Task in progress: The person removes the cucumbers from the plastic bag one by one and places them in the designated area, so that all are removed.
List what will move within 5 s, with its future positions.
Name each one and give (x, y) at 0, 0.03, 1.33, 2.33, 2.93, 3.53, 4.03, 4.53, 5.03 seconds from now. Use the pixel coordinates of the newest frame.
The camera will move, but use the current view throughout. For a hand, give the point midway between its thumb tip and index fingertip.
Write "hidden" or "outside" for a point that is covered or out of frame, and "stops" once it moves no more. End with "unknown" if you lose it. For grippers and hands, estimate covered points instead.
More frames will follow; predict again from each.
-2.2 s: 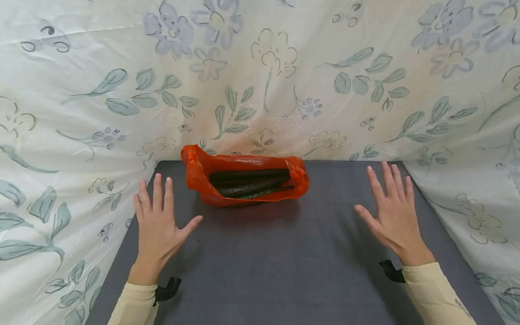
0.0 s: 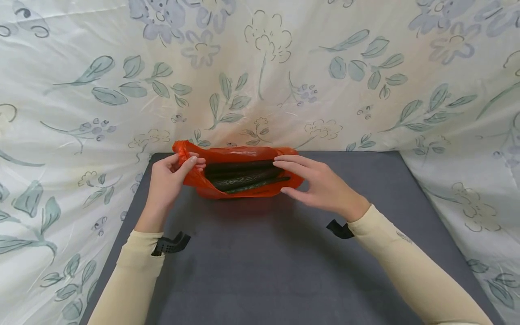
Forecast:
red plastic bag: (241, 172) (241, 172) (240, 179) (244, 179) (243, 180) (244, 180) (246, 184) stops
left hand: (198, 155) (198, 156) (205, 174) (211, 181) (213, 185) (214, 185) (218, 191) stops
right hand: (280, 180) (278, 180) (240, 184) (238, 172) (241, 176) (243, 205) (247, 216) (238, 181) (245, 179)

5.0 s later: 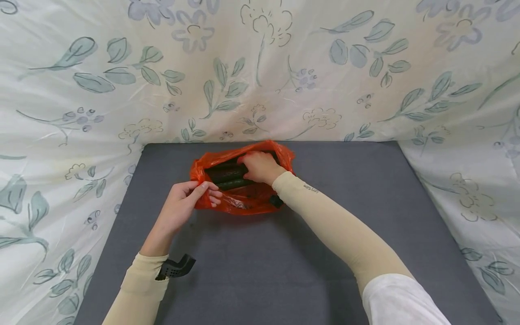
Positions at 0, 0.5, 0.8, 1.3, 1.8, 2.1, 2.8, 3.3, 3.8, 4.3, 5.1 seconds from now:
dark green cucumber: hidden hidden hidden (243, 171) (243, 173) (244, 174) (246, 175) (253, 175) (269, 163) (292, 151) (328, 146)
left hand: (215, 187) (215, 187) (214, 186) (213, 186) (210, 185) (208, 185) (205, 183) (204, 182) (201, 180) (200, 181) (189, 182)
right hand: (242, 171) (245, 172) (245, 173) (245, 177) (242, 182) (246, 182) (251, 183) (258, 178) (273, 163) (296, 151) (336, 146)

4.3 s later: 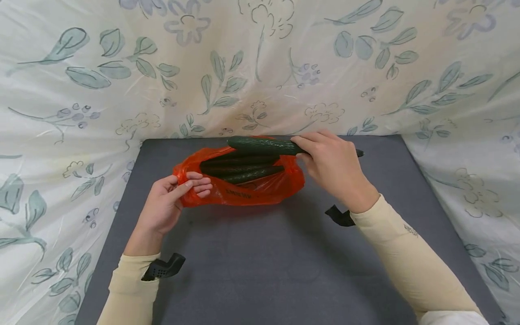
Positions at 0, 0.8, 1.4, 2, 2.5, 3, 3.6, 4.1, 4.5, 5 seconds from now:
dark green cucumber: (293, 147) (331, 142) (341, 141) (343, 145) (342, 152) (340, 156) (338, 157) (337, 155) (335, 152) (335, 151)
left hand: (199, 179) (187, 179) stops
right hand: (297, 148) (339, 142) (348, 142) (346, 145) (345, 152) (343, 155) (342, 154) (339, 155) (337, 153) (337, 150)

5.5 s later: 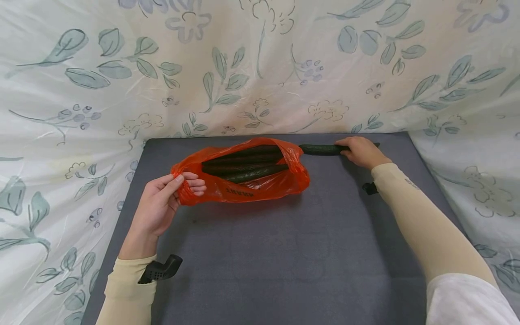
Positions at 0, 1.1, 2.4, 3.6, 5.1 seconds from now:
right hand: (341, 148) (330, 141) (293, 149) (254, 167) (239, 175)

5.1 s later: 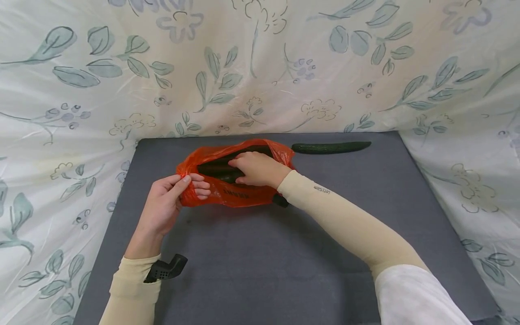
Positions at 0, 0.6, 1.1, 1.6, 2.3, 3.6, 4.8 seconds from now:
right hand: (233, 174) (234, 163) (238, 161) (239, 155) (236, 150) (243, 156) (236, 172)

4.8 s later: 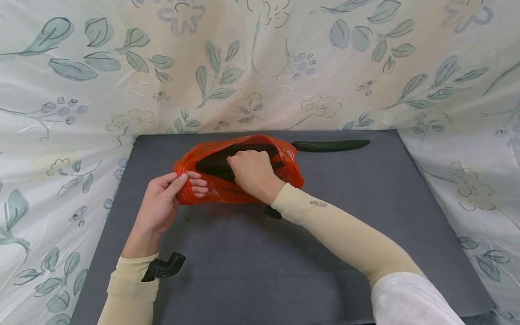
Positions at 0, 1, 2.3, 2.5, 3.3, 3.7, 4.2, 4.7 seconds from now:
dark green cucumber: (241, 163) (252, 162) (292, 138) (302, 136) (329, 127) (338, 128) (342, 132) (341, 142)
right hand: (236, 169) (255, 159) (299, 137) (307, 134) (334, 126) (344, 126) (347, 131) (346, 140)

